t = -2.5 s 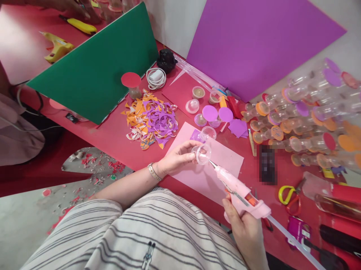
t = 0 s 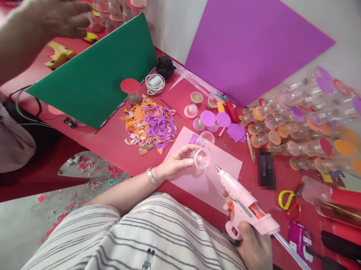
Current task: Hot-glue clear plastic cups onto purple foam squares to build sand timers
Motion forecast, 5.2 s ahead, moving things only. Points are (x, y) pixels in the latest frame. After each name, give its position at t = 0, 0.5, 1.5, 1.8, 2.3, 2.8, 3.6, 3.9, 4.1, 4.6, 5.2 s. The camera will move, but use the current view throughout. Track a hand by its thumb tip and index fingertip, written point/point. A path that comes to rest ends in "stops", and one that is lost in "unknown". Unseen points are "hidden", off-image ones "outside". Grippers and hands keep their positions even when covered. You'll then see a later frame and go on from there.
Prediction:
pink hot glue gun: (245, 205) (241, 203) (239, 203) (238, 203) (238, 202) (239, 201) (237, 204) (245, 202) (245, 202) (245, 203) (243, 204)
right hand: (233, 219)/(228, 200) (231, 217)/(222, 207) (230, 216)/(225, 205) (229, 216)/(223, 207) (230, 215)/(224, 206) (233, 212)/(229, 196) (231, 218)/(225, 206) (237, 216)/(231, 200) (236, 216)/(230, 198) (235, 216)/(227, 200) (233, 216)/(226, 200)

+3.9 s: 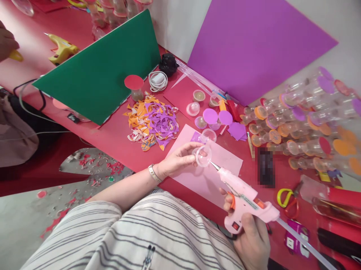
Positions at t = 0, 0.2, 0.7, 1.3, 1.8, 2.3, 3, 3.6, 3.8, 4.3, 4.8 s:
right hand: (237, 211)/(232, 196) (236, 211)/(230, 194) (236, 211)/(227, 197) (234, 211)/(227, 196) (235, 207)/(227, 197) (230, 212)/(224, 208) (235, 208)/(227, 196) (237, 208)/(228, 201) (235, 208)/(228, 202) (234, 204)/(228, 200) (232, 203)/(225, 199)

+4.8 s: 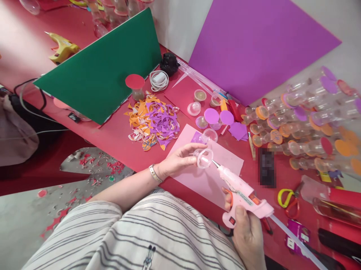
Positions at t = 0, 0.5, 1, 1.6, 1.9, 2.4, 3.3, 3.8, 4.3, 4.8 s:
pink hot glue gun: (243, 194) (240, 195) (242, 195) (242, 198) stops
right hand: (233, 204)/(227, 199) (231, 206)/(223, 204) (234, 207)/(225, 201) (234, 212)/(226, 204) (232, 214)/(225, 209) (231, 214)/(225, 209) (231, 213)/(224, 208) (233, 210)/(223, 204) (232, 210)/(224, 206) (228, 209)/(221, 206)

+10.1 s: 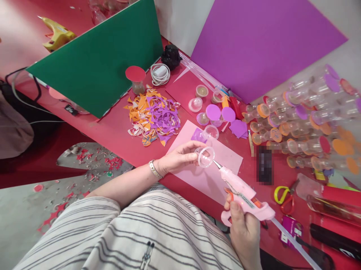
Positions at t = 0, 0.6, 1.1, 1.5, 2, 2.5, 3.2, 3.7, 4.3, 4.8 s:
clear plastic cup timer: (205, 157) (206, 159) (206, 161) (206, 161) (205, 159) (204, 160) (204, 160) (204, 162) stops
left hand: (199, 157)/(206, 149) (199, 158)/(206, 151) (200, 157)/(207, 155) (199, 156)/(208, 156) (198, 153)/(208, 154) (198, 153)/(208, 156) (199, 152)/(208, 156) (198, 153)/(207, 158) stops

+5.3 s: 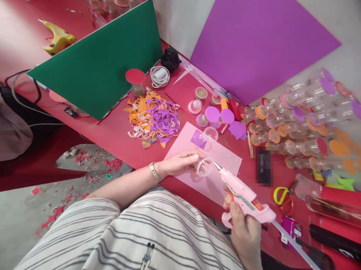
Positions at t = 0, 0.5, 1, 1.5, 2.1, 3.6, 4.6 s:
pink hot glue gun: (244, 197) (243, 197) (240, 197) (239, 197) (244, 199) (247, 183) (247, 183)
clear plastic cup timer: (204, 167) (203, 164) (202, 162) (202, 161) (205, 163) (204, 159) (201, 156)
left hand: (199, 157)/(208, 163) (197, 153)/(206, 161) (196, 151)/(206, 157) (196, 151)/(205, 158) (200, 157)/(205, 157) (199, 156)/(205, 154) (198, 153)/(205, 154)
right hand: (229, 204)/(224, 206) (225, 206)/(220, 203) (228, 210)/(220, 203) (227, 207)/(219, 201) (239, 206)/(228, 201) (241, 148)/(242, 139) (240, 131)/(236, 133)

